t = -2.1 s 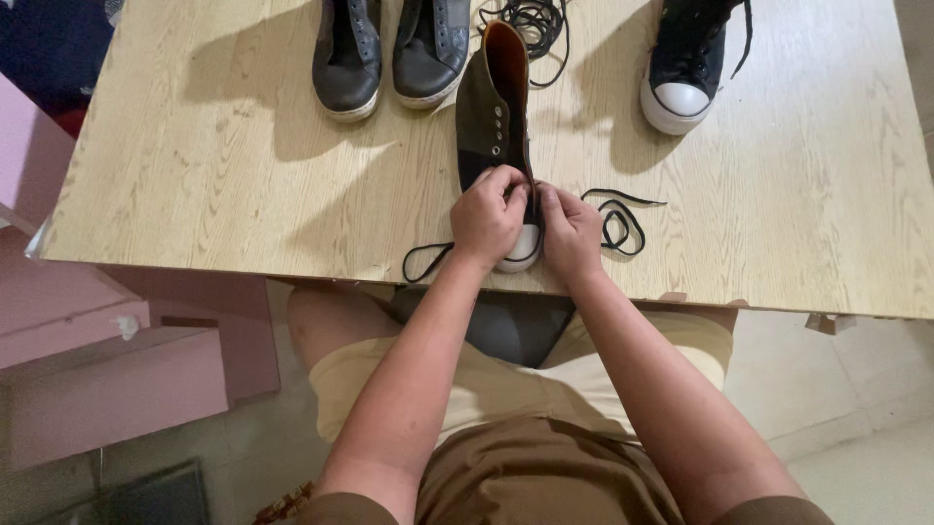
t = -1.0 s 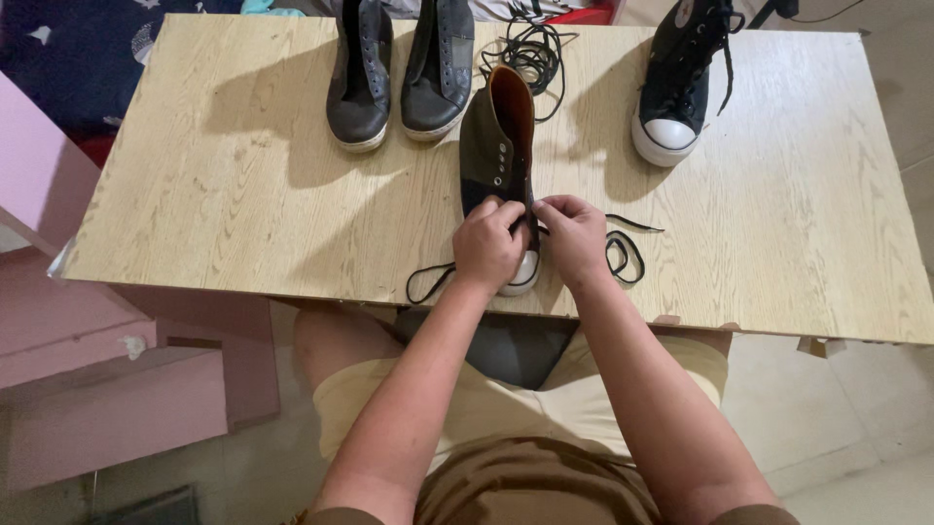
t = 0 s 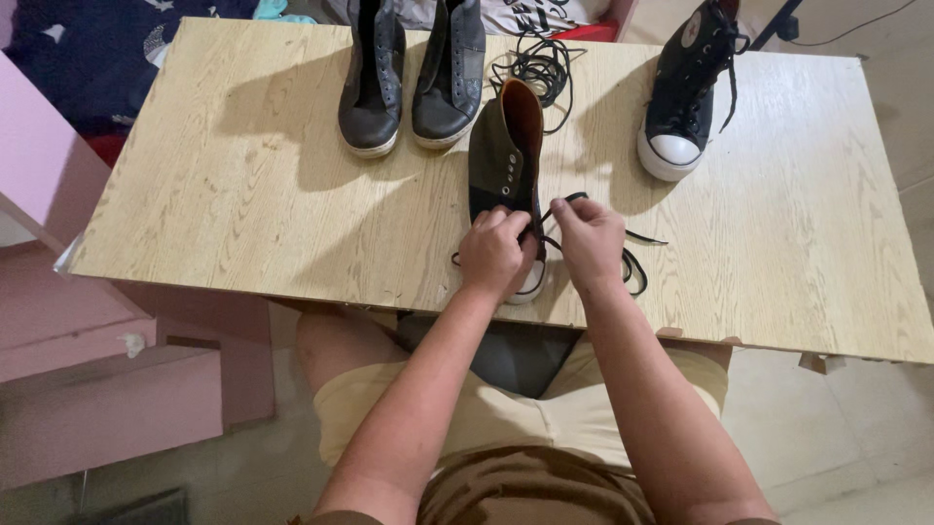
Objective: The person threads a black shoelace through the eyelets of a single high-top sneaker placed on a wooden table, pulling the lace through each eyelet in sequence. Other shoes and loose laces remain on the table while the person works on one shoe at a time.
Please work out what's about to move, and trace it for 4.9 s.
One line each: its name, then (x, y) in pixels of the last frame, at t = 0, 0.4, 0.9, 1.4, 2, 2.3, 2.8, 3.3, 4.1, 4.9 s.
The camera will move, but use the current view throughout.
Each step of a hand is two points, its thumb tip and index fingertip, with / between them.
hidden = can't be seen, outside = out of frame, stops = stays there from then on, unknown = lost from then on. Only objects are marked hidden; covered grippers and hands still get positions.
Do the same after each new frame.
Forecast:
black shoelace: (552, 226) (572, 207) (567, 204) (609, 241) (585, 207) (596, 216) (561, 245) (562, 238) (559, 235) (508, 234)
left hand: (531, 236)/(527, 226) (531, 240)/(527, 227) (529, 239)/(527, 223) (530, 237)/(525, 230) (527, 240)/(525, 225) (531, 239)/(526, 222) (530, 239)/(526, 221) (528, 237)/(526, 217) (545, 278)/(543, 261) (372, 158)/(353, 146)
right hand: (555, 198)/(554, 211) (603, 171)/(590, 180) (623, 167)/(603, 176) (546, 218)/(542, 220) (687, 144)/(650, 159) (556, 215)/(570, 231) (552, 218)/(554, 222) (575, 204)/(578, 209) (578, 222)/(579, 226) (581, 223)/(585, 229)

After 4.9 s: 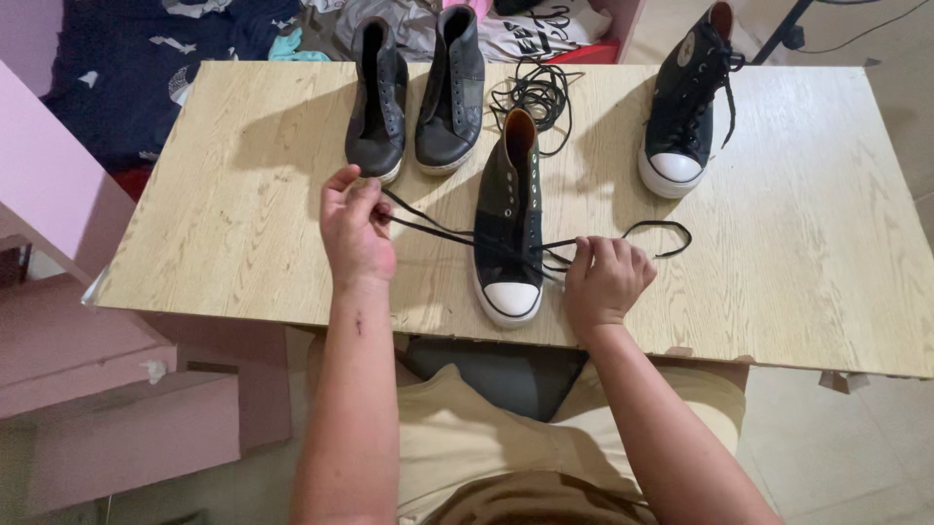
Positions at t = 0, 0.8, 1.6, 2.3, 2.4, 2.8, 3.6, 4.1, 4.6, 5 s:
black shoelace: (508, 252) (523, 259) (517, 262) (515, 264) (515, 266) (514, 269) (511, 266) (510, 265) (509, 264) (499, 271)
left hand: (373, 183)/(356, 173) (495, 256)/(491, 241) (443, 244)/(447, 225) (451, 270)/(461, 259) (451, 271)/(460, 260) (455, 263)/(454, 261) (500, 244)/(488, 239) (498, 239)/(489, 242) (496, 245)/(484, 241) (485, 244)/(485, 246)
right hand: (581, 240)/(585, 245) (574, 240)/(580, 248) (572, 244)/(581, 251) (564, 252)/(566, 240) (556, 250)/(555, 242) (537, 252)/(535, 246) (522, 227)/(512, 235) (527, 214)/(512, 226) (531, 223)/(525, 214) (501, 254)/(498, 244)

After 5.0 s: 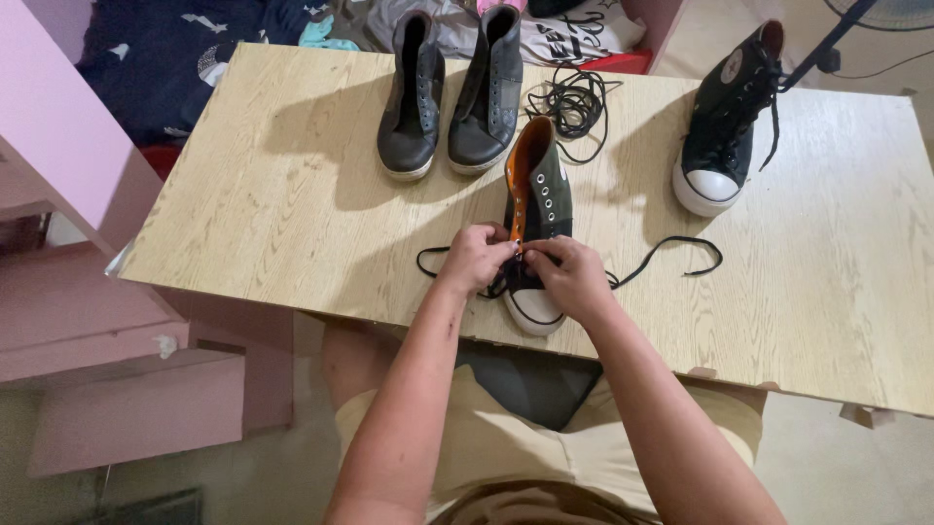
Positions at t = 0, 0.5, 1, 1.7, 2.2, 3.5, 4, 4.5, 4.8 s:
left hand: (514, 243)/(513, 245) (517, 241)/(517, 240) (537, 273)/(523, 252) (527, 249)/(528, 251) (522, 244)/(521, 248) (510, 252)/(518, 246) (511, 253)/(519, 247) stops

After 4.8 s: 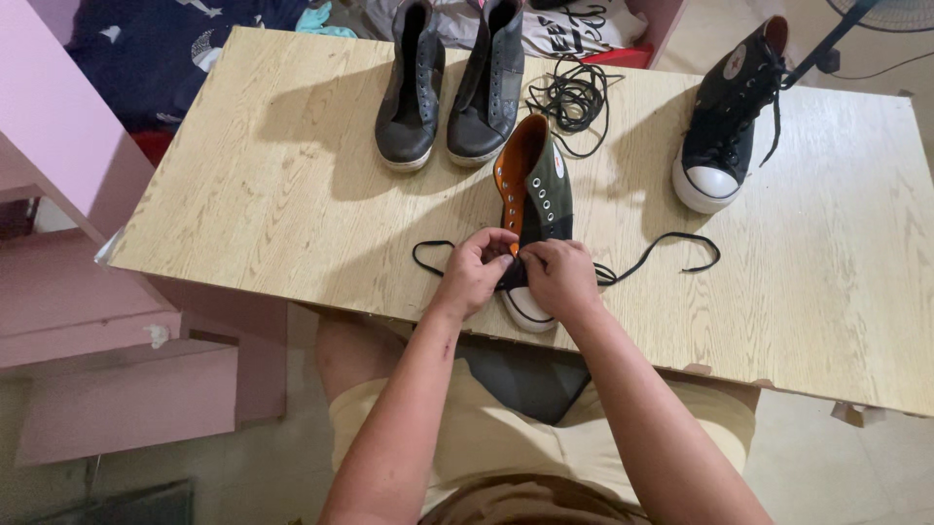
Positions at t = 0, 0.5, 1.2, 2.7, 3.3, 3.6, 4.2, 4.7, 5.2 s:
black shoelace: (518, 271) (487, 260) (487, 254) (491, 256) (495, 251) (520, 260) (522, 261) (520, 258) (530, 260)
left hand: (511, 257)/(517, 241) (417, 231)/(424, 224) (440, 237)/(444, 238) (395, 234)/(395, 226) (413, 233)/(410, 237) (402, 229)/(397, 232) (408, 246)/(401, 230) (420, 240)/(417, 238) (517, 239)/(520, 235)
right hand: (529, 255)/(525, 253) (519, 270)/(571, 218) (568, 251)/(570, 227) (570, 249)/(569, 231) (576, 247)/(573, 237) (587, 248)/(581, 253) (584, 245)/(577, 244) (545, 253)/(567, 236) (535, 254)/(570, 225)

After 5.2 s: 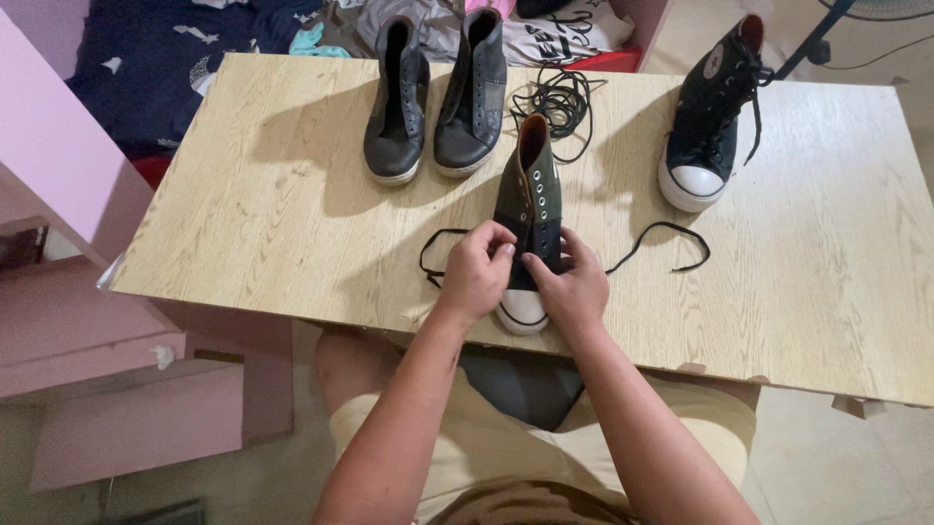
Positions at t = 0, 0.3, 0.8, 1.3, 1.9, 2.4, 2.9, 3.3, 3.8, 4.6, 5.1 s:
black shoelace: (521, 264) (531, 268) (541, 267) (540, 264) (544, 263) (557, 249) (561, 250) (560, 246) (571, 235) stops
left hand: (508, 244)/(510, 240) (523, 252)/(526, 248) (529, 245)/(530, 243) (533, 239)/(534, 235) (534, 252)/(537, 243) stops
right hand: (527, 259)/(561, 229) (539, 256)/(559, 237) (580, 251)/(564, 244) (555, 252)/(554, 242) (553, 250)/(552, 242) (588, 227)/(588, 231) (586, 242)/(579, 241) (573, 231)/(574, 230) (557, 243)/(559, 246) (553, 244)/(553, 253) (603, 218)/(599, 222)

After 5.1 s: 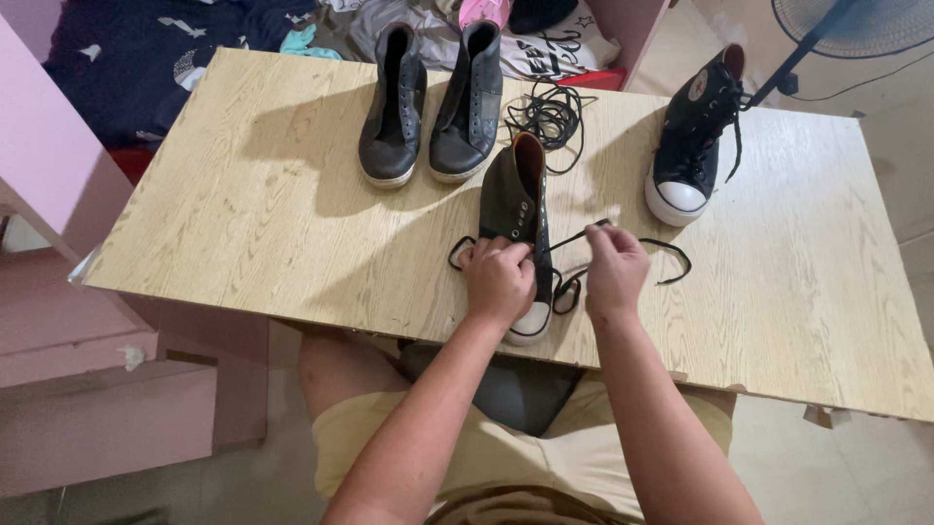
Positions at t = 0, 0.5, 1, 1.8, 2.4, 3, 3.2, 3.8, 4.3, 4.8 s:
black shoelace: (569, 245) (594, 218) (596, 224) (604, 246) (609, 244) (604, 247) (609, 248) (523, 255) (510, 266) (510, 272)
left hand: (528, 259)/(532, 251) (529, 262)/(532, 253) (531, 261)/(533, 255) (524, 262)/(529, 241) (527, 261)/(530, 247) (550, 287)/(552, 263) (554, 280)/(550, 271) (387, 181)/(388, 199) (419, 242)/(414, 229) (438, 271)/(443, 268)
right hand: (594, 227)/(590, 231) (548, 256)/(553, 253) (560, 242)/(561, 241) (692, 216)/(670, 222) (558, 248)/(559, 247) (593, 251)/(590, 258) (592, 250)/(588, 256) (593, 249)/(590, 259) (596, 250)/(596, 256) (597, 256)/(628, 247)

